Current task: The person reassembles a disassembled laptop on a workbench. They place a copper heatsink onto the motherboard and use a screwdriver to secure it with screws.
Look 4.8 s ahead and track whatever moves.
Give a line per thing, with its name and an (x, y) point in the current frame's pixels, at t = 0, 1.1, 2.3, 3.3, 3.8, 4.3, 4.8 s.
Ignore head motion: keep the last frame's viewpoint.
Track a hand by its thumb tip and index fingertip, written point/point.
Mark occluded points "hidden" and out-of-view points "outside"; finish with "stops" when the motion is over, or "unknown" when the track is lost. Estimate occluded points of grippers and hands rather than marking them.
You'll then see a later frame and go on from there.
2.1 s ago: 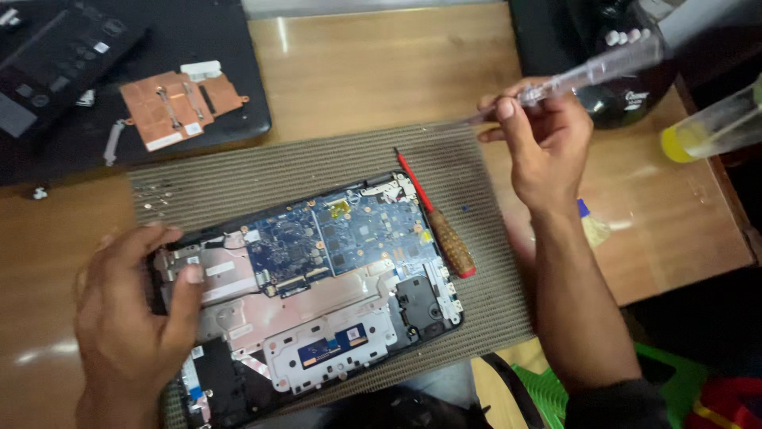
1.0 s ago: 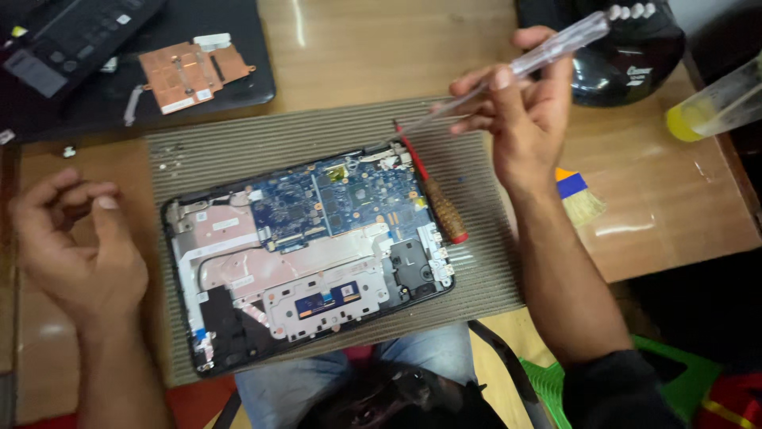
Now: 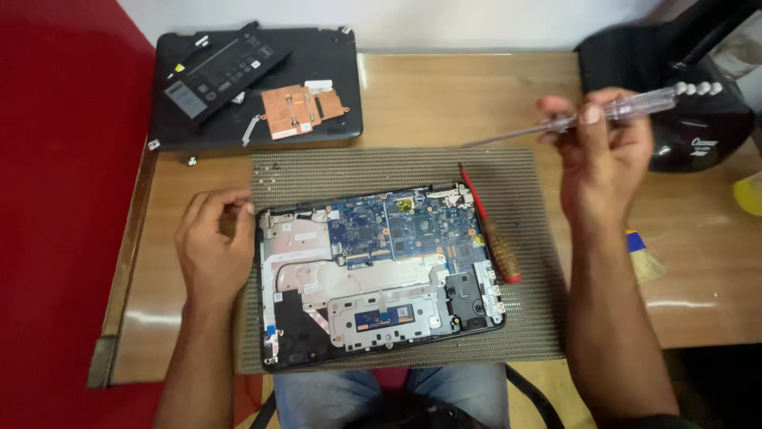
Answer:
clear-handled screwdriver: (569, 122) (502, 214) (500, 207) stops
copper heatsink: (301, 110) (301, 110) (300, 55) (316, 111) stops
left hand: (244, 208)/(247, 193) (255, 213)/(257, 197) (275, 84)/(278, 33) (290, 150)/(286, 92) (187, 169)/(180, 153) (190, 173)/(187, 162) (178, 169)/(181, 162)
right hand: (587, 107)/(596, 102) (543, 240)/(508, 235) (530, 173)/(512, 173) (519, 176)/(511, 165) (479, 211)/(503, 205) (501, 203)/(507, 205) (499, 200)/(514, 204)

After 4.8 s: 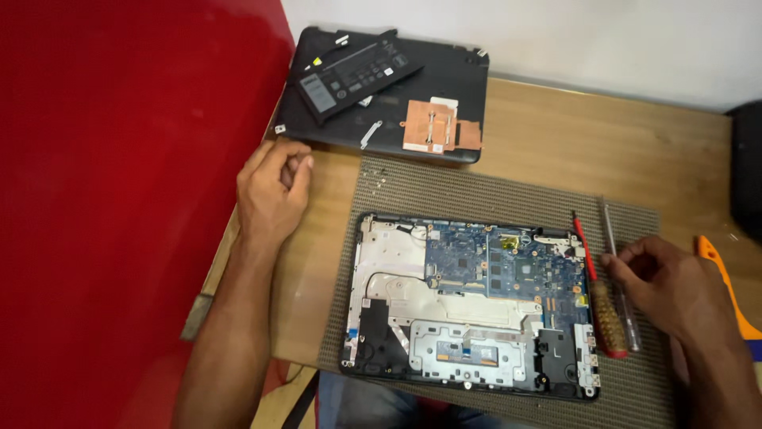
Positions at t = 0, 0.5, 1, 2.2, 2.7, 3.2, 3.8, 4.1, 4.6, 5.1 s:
small silver metal bracket: (370, 133) (370, 133) (375, 131) (580, 245) (564, 216) (399, 170) (388, 185) (393, 192) (401, 202) (387, 210)
left hand: (304, 160)/(308, 154) (322, 165)/(323, 155) (360, 147)/(373, 137) (572, 232)/(586, 230) (550, 194)/(556, 194) (386, 152)/(389, 150) (373, 185)/(373, 180) (374, 192)/(378, 187) (379, 201)/(382, 195) (370, 194)/(375, 189)
right hand: (608, 261)/(623, 269) (606, 251)/(622, 268) (604, 252)/(619, 268) (609, 264)/(603, 251) (625, 259)/(618, 247) (625, 253)/(622, 241) (627, 246)/(622, 238) (622, 245)/(620, 237) stops

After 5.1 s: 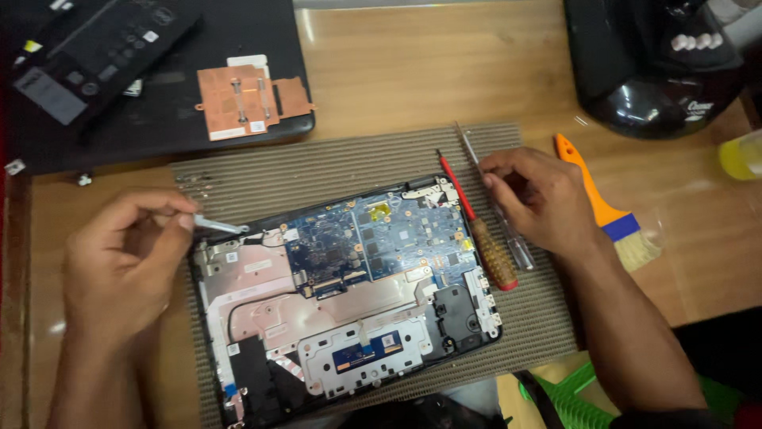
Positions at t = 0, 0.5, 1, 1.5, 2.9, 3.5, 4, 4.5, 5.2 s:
small silver metal bracket: (220, 225) (372, 243) (431, 235) (482, 229) (449, 204) (404, 201) (262, 190) (274, 186) (275, 183)
left hand: (185, 214)/(189, 206) (356, 226)/(371, 228) (455, 225)/(468, 223) (471, 214)/(472, 202) (456, 227)/(453, 178) (409, 223)/(410, 178) (270, 210)/(263, 166) (282, 203)/(271, 165) (223, 180)/(228, 170)
right hand: (487, 176)/(483, 169) (488, 180)/(483, 172) (499, 200)/(488, 192) (498, 231)/(502, 220) (508, 182)/(502, 173) (499, 184)/(494, 172) (486, 192)/(487, 186) stops

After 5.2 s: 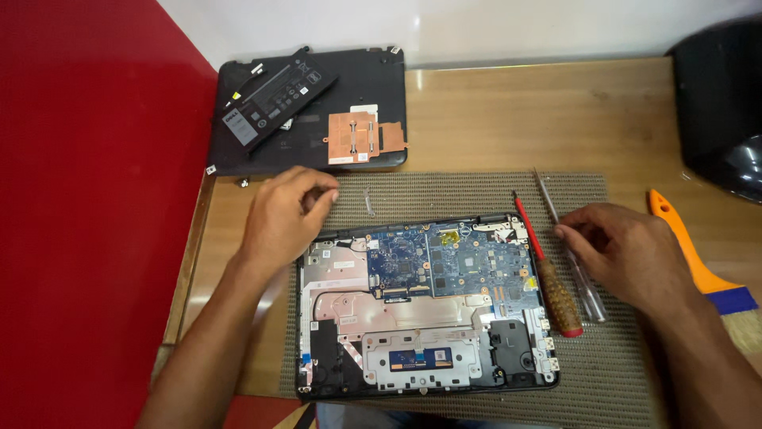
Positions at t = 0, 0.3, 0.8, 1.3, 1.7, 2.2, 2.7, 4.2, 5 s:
left hand: (331, 194)/(336, 187) (319, 185)/(324, 177) (256, 176)/(254, 183) (258, 179)/(250, 195) (316, 210)/(307, 214) (451, 374)/(463, 337) (462, 376)/(467, 334) (468, 328)/(488, 313) (472, 320)/(477, 305)
right hand: (562, 234)/(563, 229) (562, 231)/(565, 226) (571, 219)/(581, 221) (568, 210)/(575, 216) (563, 210)/(569, 215) (557, 216)/(566, 222) (561, 216)/(570, 222) (535, 276)/(522, 270) (513, 308)/(495, 304)

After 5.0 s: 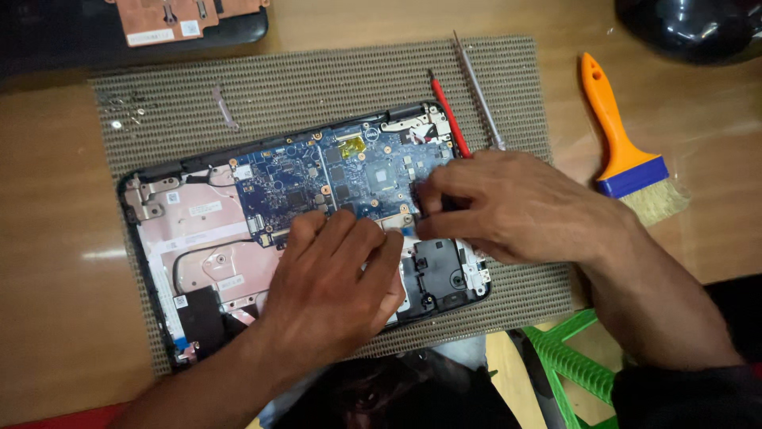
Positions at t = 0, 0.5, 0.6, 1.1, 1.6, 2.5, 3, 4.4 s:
left hand: (390, 254)/(395, 237) (404, 254)/(405, 240) (407, 251)/(408, 237) (409, 255)/(408, 234) (411, 259)/(413, 234) stops

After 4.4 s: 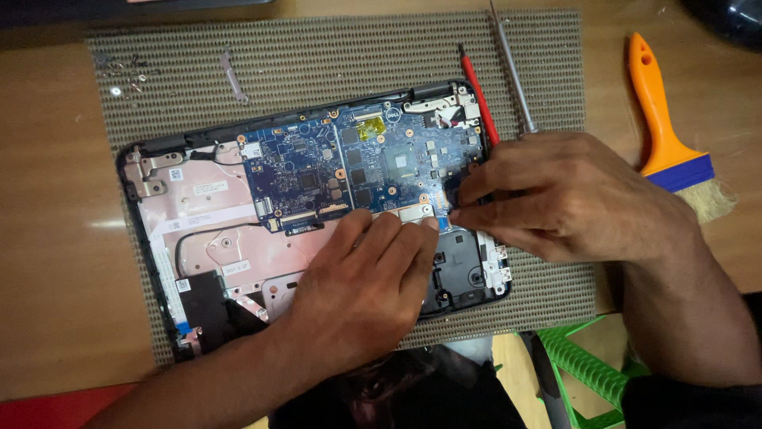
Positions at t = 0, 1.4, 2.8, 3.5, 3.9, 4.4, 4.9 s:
left hand: (425, 249)/(432, 221) (428, 245)/(445, 217) (450, 270)/(448, 226) (432, 172)/(436, 123) (437, 163)/(435, 125) (423, 150)/(434, 125) (423, 152)/(435, 127)
right hand: (475, 231)/(452, 221) (529, 139)/(494, 143) (551, 123)/(513, 116) (525, 140)/(509, 127) (524, 134)/(508, 130) (525, 136)/(508, 121) (531, 131)/(511, 120)

